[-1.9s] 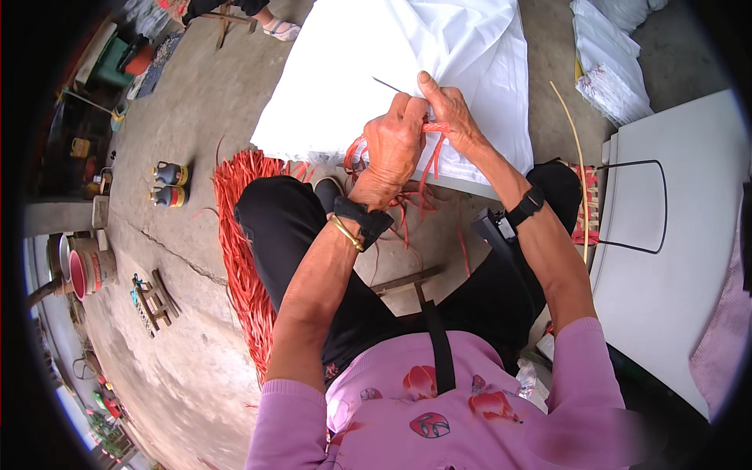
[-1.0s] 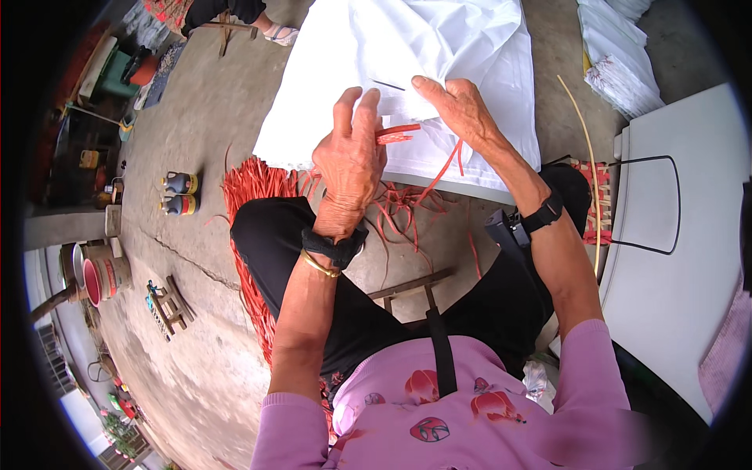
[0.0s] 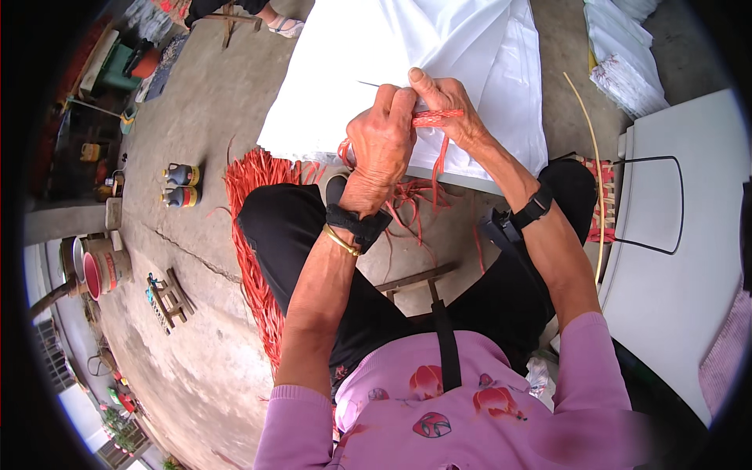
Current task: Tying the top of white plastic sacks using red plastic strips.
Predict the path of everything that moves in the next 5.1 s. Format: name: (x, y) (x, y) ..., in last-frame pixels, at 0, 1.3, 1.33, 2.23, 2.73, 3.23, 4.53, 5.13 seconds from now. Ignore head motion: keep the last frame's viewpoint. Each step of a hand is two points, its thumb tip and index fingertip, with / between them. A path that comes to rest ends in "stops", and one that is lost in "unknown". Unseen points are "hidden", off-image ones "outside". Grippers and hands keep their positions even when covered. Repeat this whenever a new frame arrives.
white plastic sack: (405, 41) (412, 44) (414, 45) (410, 40) (419, 47) (415, 30) outside (404, 9)
large metal needle: (376, 85) hidden hidden (397, 65) (419, 92) hidden (420, 151) (502, 299)
small bunch of red plastic strips: (402, 192) (399, 189) (400, 189) (406, 186) (406, 188) (398, 188) (377, 135) (384, 161)
single red plastic strip: (439, 162) (447, 169) (448, 170) (447, 159) (465, 169) (469, 167) (385, 94) (439, 194)
left hand: (398, 109)/(403, 90) (364, 108)/(366, 98) (361, 107)/(362, 97) (413, 98)/(404, 79) (384, 106)/(383, 101) (409, 84)/(407, 64) (327, 26)/(333, 22) (352, 49)/(353, 50)
right hand: (406, 79)/(432, 105) (421, 84)/(451, 98) (423, 86)/(454, 99) (415, 65)/(433, 94) (444, 92)/(469, 104) (436, 79)/(447, 75) (428, 159)/(421, 176) (508, 300)/(510, 321)

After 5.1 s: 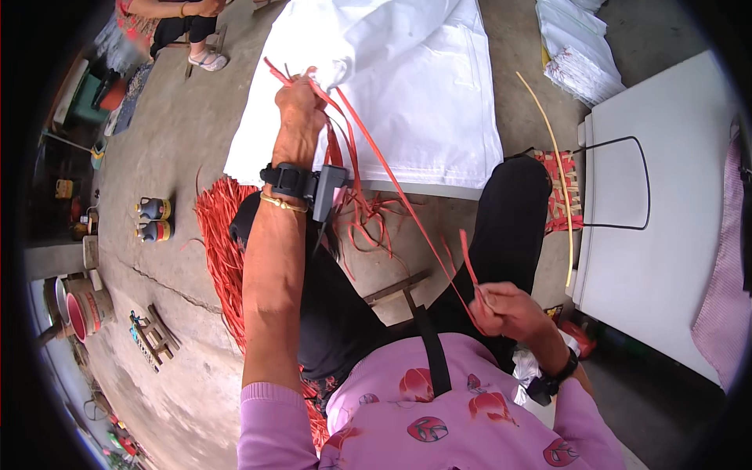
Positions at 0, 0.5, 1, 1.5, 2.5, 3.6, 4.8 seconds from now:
white plastic sack: (358, 26) outside outside outside outside hidden hidden
large metal needle: (479, 294) (575, 268) hidden hidden (610, 215) (431, 100) (420, 94)
small bunch of red plastic strips: (350, 176) (312, 171) (334, 180) (317, 163) (363, 169) (332, 169) (380, 179)
single red plastic strip: (405, 202) (413, 195) (407, 182) (429, 31) hidden hidden hidden
single red plastic strip: hidden hidden hidden hidden hidden (422, 166) (384, 163)
long thin bamboo stick: (562, 170) (553, 160) (586, 150) outside (565, 151) stops
left hand: (311, 70)/(312, 71) (266, 78)/(272, 78) (280, 79)/(289, 77) (263, 66)/(261, 69) (337, 72)/(351, 75) (287, 73)/(305, 78) (402, 110)/(404, 120)
right hand: (485, 294)/(491, 313) (566, 273)/(576, 276) (621, 287)/(617, 292) (595, 74)/(594, 86) (600, 209)/(595, 210) (419, 117)/(416, 133) (435, 100)/(427, 110)

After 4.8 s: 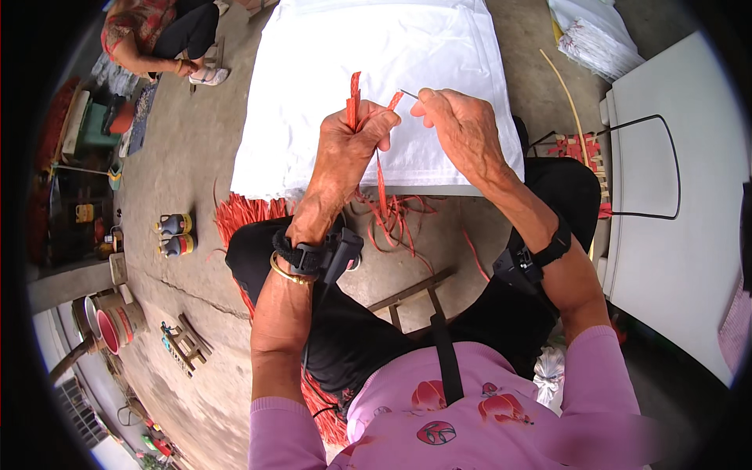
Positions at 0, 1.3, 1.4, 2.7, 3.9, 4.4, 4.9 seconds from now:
white plastic sack: (376, 65) (376, 65) (376, 65) (386, 66) (387, 60) (386, 49) (383, 46)
large metal needle: (412, 95) (452, 72) (434, 135) (481, 99) (483, 95) (408, 97) (393, 102)
small bunch of red plastic strips: (378, 194) (386, 206) (391, 208) (406, 208) (410, 215) (405, 209) (395, 200)
single red plastic strip: (381, 176) (447, 183) (461, 196) (490, 196) (513, 207) (455, 210) (450, 210)
left hand: (394, 117)/(398, 126) (392, 115)/(394, 123) (409, 140)/(405, 141) (425, 132)/(420, 127) (429, 131)/(427, 114) (389, 98)/(398, 118) (374, 100)/(381, 129)
right hand: (429, 101)/(424, 112) (460, 90)/(457, 118) (455, 138)/(476, 150) (487, 120)/(506, 118) (507, 126)/(508, 110) (432, 133)/(433, 117) (425, 136)/(417, 115)

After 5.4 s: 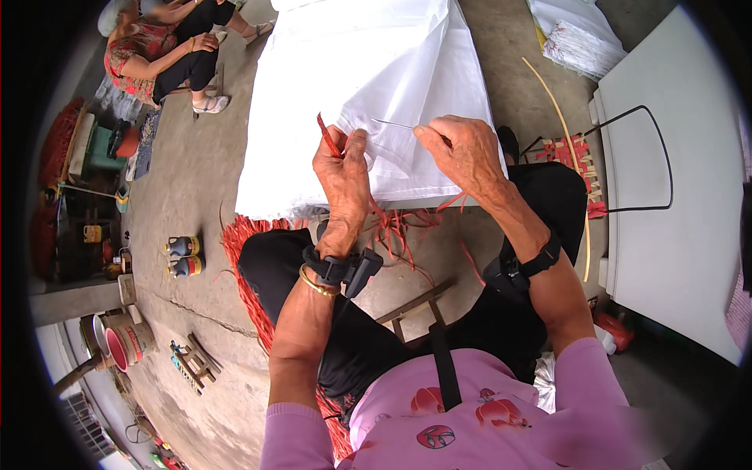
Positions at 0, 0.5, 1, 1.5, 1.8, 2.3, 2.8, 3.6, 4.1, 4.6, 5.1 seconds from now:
white plastic sack: (370, 70) (368, 80) (365, 83) (356, 79) (353, 82) (352, 76) (354, 82) (345, 74) (353, 79) (347, 71) (361, 63)
large metal needle: (396, 123) (394, 134) (397, 151) (373, 113) (365, 118) (352, 125) (348, 124) (340, 123) (347, 138) (344, 119) (342, 99)
small bunch of red plastic strips: (384, 220) (400, 236) (380, 224) (376, 223) (368, 228) (366, 225) (367, 227) (368, 226) (363, 224) (360, 224) (377, 225)
single red plastic strip: (450, 202) (439, 207) (464, 209) (434, 194) (435, 209) (410, 194) (417, 208) (397, 188) (421, 189) (391, 188) (404, 177)
left hand: (361, 139)/(360, 141) (409, 164)/(425, 140) (359, 156)/(358, 144) (346, 154)/(339, 128) (329, 153)/(327, 140) (310, 159)/(306, 145) (340, 157)/(339, 151) (353, 156)/(351, 141) (325, 151)/(323, 140) (325, 147)/(321, 138) (338, 147)/(319, 122)
right hand: (421, 128)/(448, 142) (414, 117)/(438, 151) (414, 147)/(450, 157) (398, 119)/(425, 146) (377, 143)/(425, 158) (372, 125)/(413, 145) (372, 154)/(404, 155) (360, 114)/(399, 138) (353, 130)/(401, 140) (348, 113)/(393, 142) (365, 97)/(371, 121)

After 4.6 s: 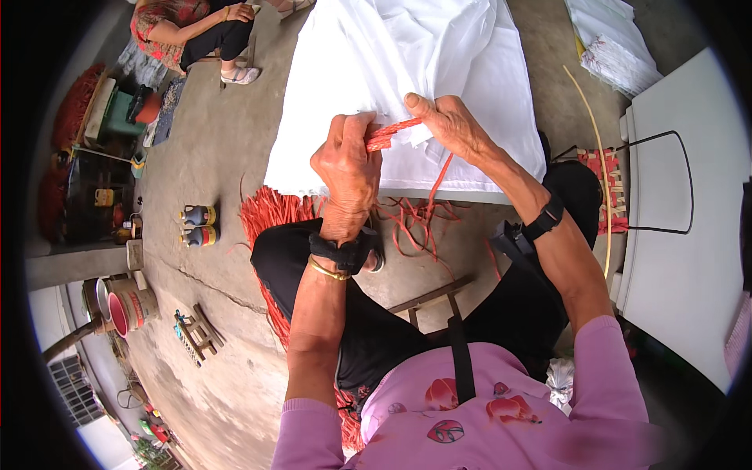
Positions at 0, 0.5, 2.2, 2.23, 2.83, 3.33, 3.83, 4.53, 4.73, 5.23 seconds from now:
white plastic sack: (405, 56) (422, 51) (426, 36) (426, 38) (420, 43) (424, 47) (423, 49) (419, 49) (417, 50) (413, 45)
large metal needle: (399, 103) (400, 82) (379, 77) (377, 76) hidden hidden hidden hidden hidden (386, 92)
small bunch of red plastic strips: (405, 211) (420, 214) (405, 210) (405, 212) (411, 216) (412, 214) (415, 214) (412, 217) (416, 219) (419, 217)
single red plastic strip: (439, 179) (453, 170) (441, 164) (442, 163) (449, 179) (453, 187) (455, 194) (453, 182) (455, 183) (448, 167)
left hand: (377, 128)/(376, 119) (388, 130)/(374, 103) (358, 105)/(352, 106) (359, 106)/(351, 107) (325, 145)/(318, 132) (327, 135)/(327, 120) (331, 127)/(331, 113) (369, 118)/(367, 110) (360, 132)/(356, 118) (386, 148)/(366, 123)
right hand: (407, 98)/(444, 134) (425, 85)/(425, 109) (410, 85)/(420, 113) (410, 86)/(421, 114) (396, 117)/(437, 121) (391, 121)/(433, 127) (396, 120)/(426, 132) (394, 106)/(441, 130) (393, 114)/(438, 129) (412, 92)/(440, 118)

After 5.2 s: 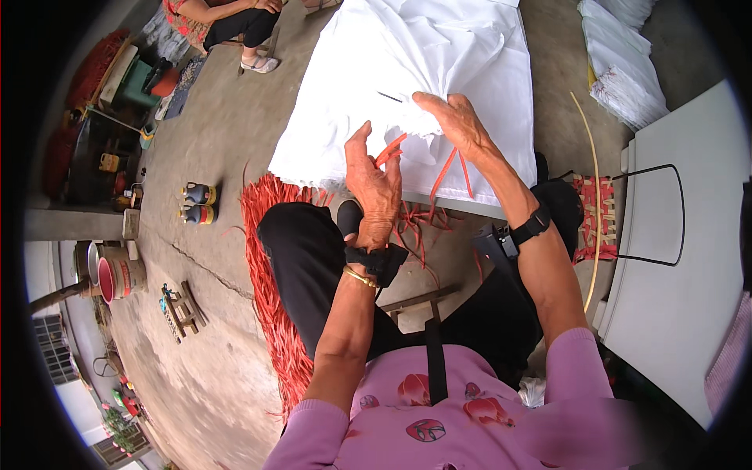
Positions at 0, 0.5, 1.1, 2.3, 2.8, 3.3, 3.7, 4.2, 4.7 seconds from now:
large metal needle: (392, 98) (388, 120) (379, 122) hidden (400, 113) (399, 110) (398, 107) hidden hidden
single red plastic strip: (442, 174) (443, 184) (441, 192) (448, 188) (450, 191) (455, 195) (442, 182) (449, 191) (447, 199)
left hand: (387, 149)/(370, 124) (361, 146)/(359, 139) (393, 132)/(396, 132) (408, 130)/(400, 122) (382, 128)/(381, 127) (399, 129)/(401, 123) (402, 139)/(389, 126) (387, 145)/(383, 129) (394, 149)/(391, 125)
right hand: (416, 100)/(440, 127) (412, 117)/(448, 132) (394, 118)/(431, 143) (423, 109)/(450, 129) (424, 113)/(449, 130) (401, 121)/(439, 137) (417, 108)/(440, 127) (425, 123)/(448, 138) (417, 145)/(426, 150)

